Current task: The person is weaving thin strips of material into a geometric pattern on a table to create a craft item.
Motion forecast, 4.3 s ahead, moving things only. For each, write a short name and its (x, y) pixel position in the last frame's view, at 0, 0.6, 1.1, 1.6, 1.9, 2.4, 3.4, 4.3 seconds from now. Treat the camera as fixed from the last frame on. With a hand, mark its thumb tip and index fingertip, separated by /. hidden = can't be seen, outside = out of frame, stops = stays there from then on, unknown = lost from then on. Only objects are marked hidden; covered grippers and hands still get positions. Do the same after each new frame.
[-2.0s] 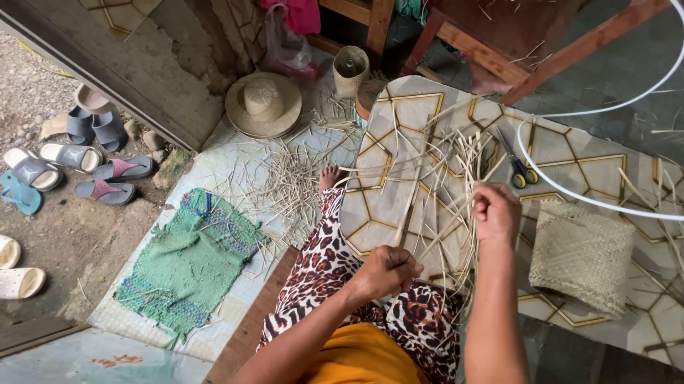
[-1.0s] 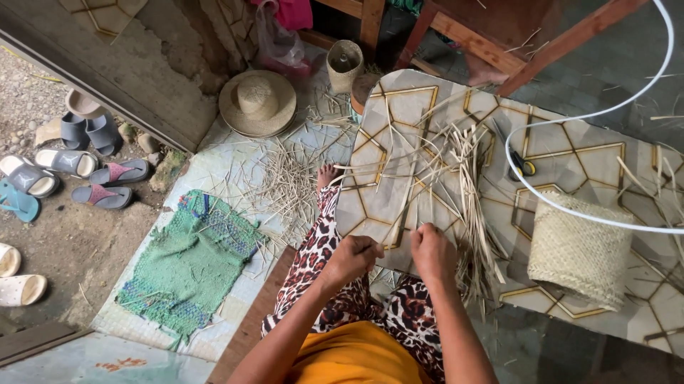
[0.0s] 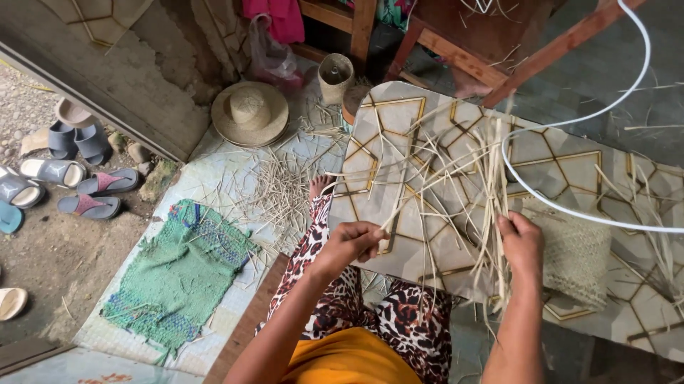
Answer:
bundle of dried straw strips: (496, 203) (469, 201) (456, 216) (440, 220) (447, 222) (413, 224) (412, 237) (523, 229)
left hand: (380, 232)/(384, 243) (398, 228)/(404, 228) (409, 237)/(402, 196) (414, 248)/(417, 232) (416, 264)/(422, 232) (414, 255)/(411, 242) (402, 247)/(400, 248) (322, 211)/(328, 207)
right hand: (500, 218)/(502, 214) (535, 217)/(508, 201) (494, 199)/(480, 198) (464, 218)/(458, 228) (457, 211)/(455, 206) (448, 212)/(443, 203) (453, 216)/(451, 207) (515, 212)/(515, 204)

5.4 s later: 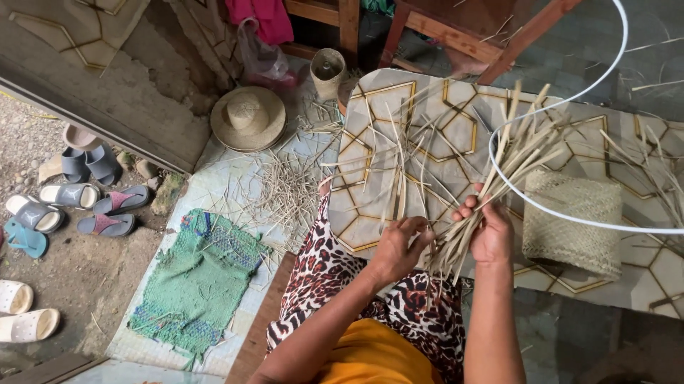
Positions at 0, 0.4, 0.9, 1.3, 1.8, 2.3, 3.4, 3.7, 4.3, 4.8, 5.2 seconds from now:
bundle of dried straw strips: (494, 187) (504, 186) (516, 189) (520, 188) (533, 183) (543, 181) (488, 176) stops
long thin straw strip: hidden hidden hidden (294, 219) (276, 239) (213, 187) (407, 200) (415, 221) (444, 209) (443, 238) (489, 279)
left hand: (433, 239)/(427, 230) (395, 249)/(396, 248) (290, 246)/(299, 243) (222, 231)/(224, 242) (222, 239)/(230, 243) (166, 234)/(174, 245) (409, 239)/(413, 246) (405, 252)/(410, 260) (371, 294)/(369, 307) (355, 314)/(349, 325) (462, 291)/(469, 290)
right hand: (488, 198)/(477, 185) (494, 193)/(487, 182) (510, 188)/(503, 180) (508, 186)/(502, 179) (529, 182)/(519, 181) (541, 184)/(525, 181) (407, 224)/(399, 221) (429, 204)/(420, 205) (475, 171)/(472, 169) (528, 153)/(529, 156) (568, 164)/(570, 155)

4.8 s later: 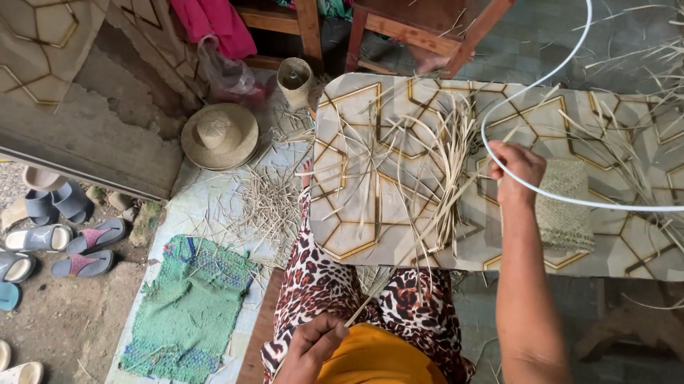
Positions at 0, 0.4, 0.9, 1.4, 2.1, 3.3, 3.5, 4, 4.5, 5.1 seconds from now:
bundle of dried straw strips: (453, 169) (453, 169) (454, 177) (457, 175) (473, 173) (461, 169) stops
long thin straw strip: (422, 237) (472, 270) (467, 260) hidden hidden hidden hidden hidden hidden hidden
flat pale straw strip: hidden hidden hidden hidden hidden (413, 215) (408, 223) (450, 218) (392, 247) (429, 275)
left hand: (346, 326)/(342, 338) (448, 286)/(455, 283) (456, 287)/(454, 296) (411, 235)/(413, 238) (389, 252)/(393, 252) (343, 206)/(343, 201) (348, 199)/(350, 209) (374, 229)/(379, 228) (379, 232)/(382, 232) (285, 205)/(283, 208)
right hand: (491, 144)/(492, 146) (528, 150)/(529, 141) (446, 187)/(459, 180) (455, 185)/(456, 178) (467, 186)/(471, 180) (394, 242)/(391, 243) (389, 251)/(392, 247) (421, 241)/(422, 231) (399, 254)/(401, 248) (435, 272)/(434, 270)

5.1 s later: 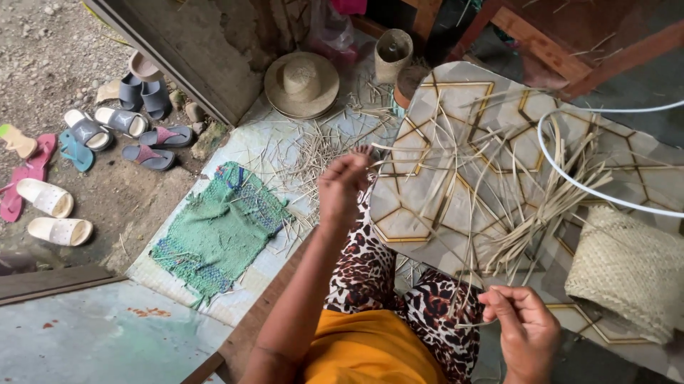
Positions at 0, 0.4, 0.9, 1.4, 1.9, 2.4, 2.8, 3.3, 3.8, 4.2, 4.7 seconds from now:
flat pale straw strip: (483, 293) (480, 279) (531, 283) hidden hidden hidden hidden hidden hidden hidden hidden
short pale straw strip: hidden hidden hidden (453, 209) (461, 220) (480, 235) (465, 230) (490, 216) (472, 258) (493, 271) (491, 282)
left hand: (369, 168)/(369, 170) (432, 242)/(446, 225) (410, 232)/(413, 239) (415, 227)/(412, 236) (414, 241)/(417, 239) (443, 203)/(441, 204) (386, 174)/(374, 154) (421, 204)/(419, 204) (420, 241)/(423, 242) (370, 233)/(375, 232) (329, 195)/(324, 186)
right hand: (492, 293)/(491, 291) (487, 281)/(485, 276) (535, 240)/(537, 233) (506, 229)/(508, 224) (491, 213)/(497, 211) (490, 227)/(489, 227) (448, 218)/(450, 215) (482, 209)/(479, 212) (469, 201)/(474, 210) (511, 198)/(516, 208) (527, 214)/(524, 222)

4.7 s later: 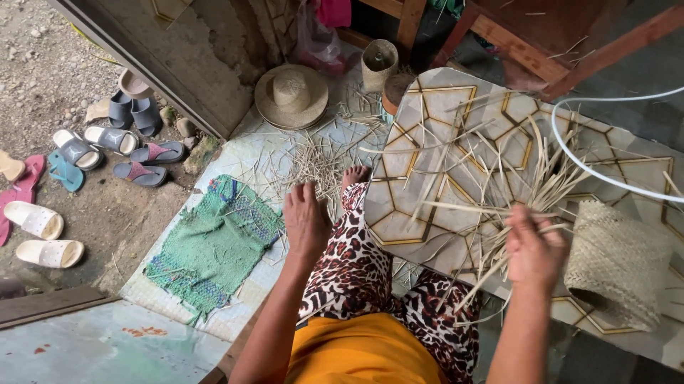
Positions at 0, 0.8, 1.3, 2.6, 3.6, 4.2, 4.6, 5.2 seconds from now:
long curved straw strip: hidden (380, 150) (418, 146) (432, 152) (396, 195) (426, 173) (364, 181) (430, 219)
left hand: (324, 201)/(319, 193) (410, 214)/(415, 215) (432, 217)/(434, 221) (420, 241)/(426, 234) (423, 231)/(422, 226) (429, 240)/(434, 243) (428, 221)/(431, 213) (421, 219)/(421, 204)
right hand: (516, 209)/(513, 217) (419, 265)/(420, 258) (430, 245)/(425, 250) (426, 243)/(431, 240) (439, 241)/(438, 236) (435, 236)/(437, 221) (441, 233)/(438, 225) (450, 227)/(446, 223)

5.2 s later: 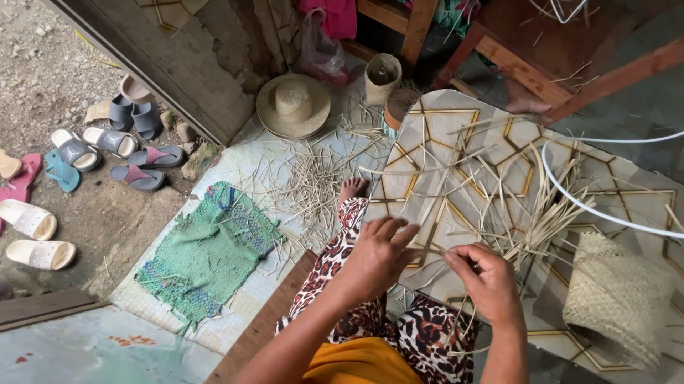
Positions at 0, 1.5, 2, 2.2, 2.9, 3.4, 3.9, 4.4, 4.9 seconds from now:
long curved straw strip: (427, 250) (421, 225) (427, 229) (424, 221) (421, 217) (421, 219) (396, 196) (395, 189) (385, 190)
left hand: (418, 251)/(419, 235) (413, 270)/(422, 267) (405, 249)/(408, 252) (403, 247)/(407, 249) (410, 262)/(412, 269) (411, 263)/(411, 268) (386, 237)/(390, 240) (383, 233)/(387, 238) (377, 232)/(381, 237)
right hand: (448, 260)/(444, 255) (427, 263)/(423, 258) (519, 230)/(545, 215) (486, 245)/(504, 234) (421, 258)/(421, 260) (416, 256)/(412, 255) (420, 186)/(424, 188) (479, 182)/(484, 185) (445, 168)/(438, 158)

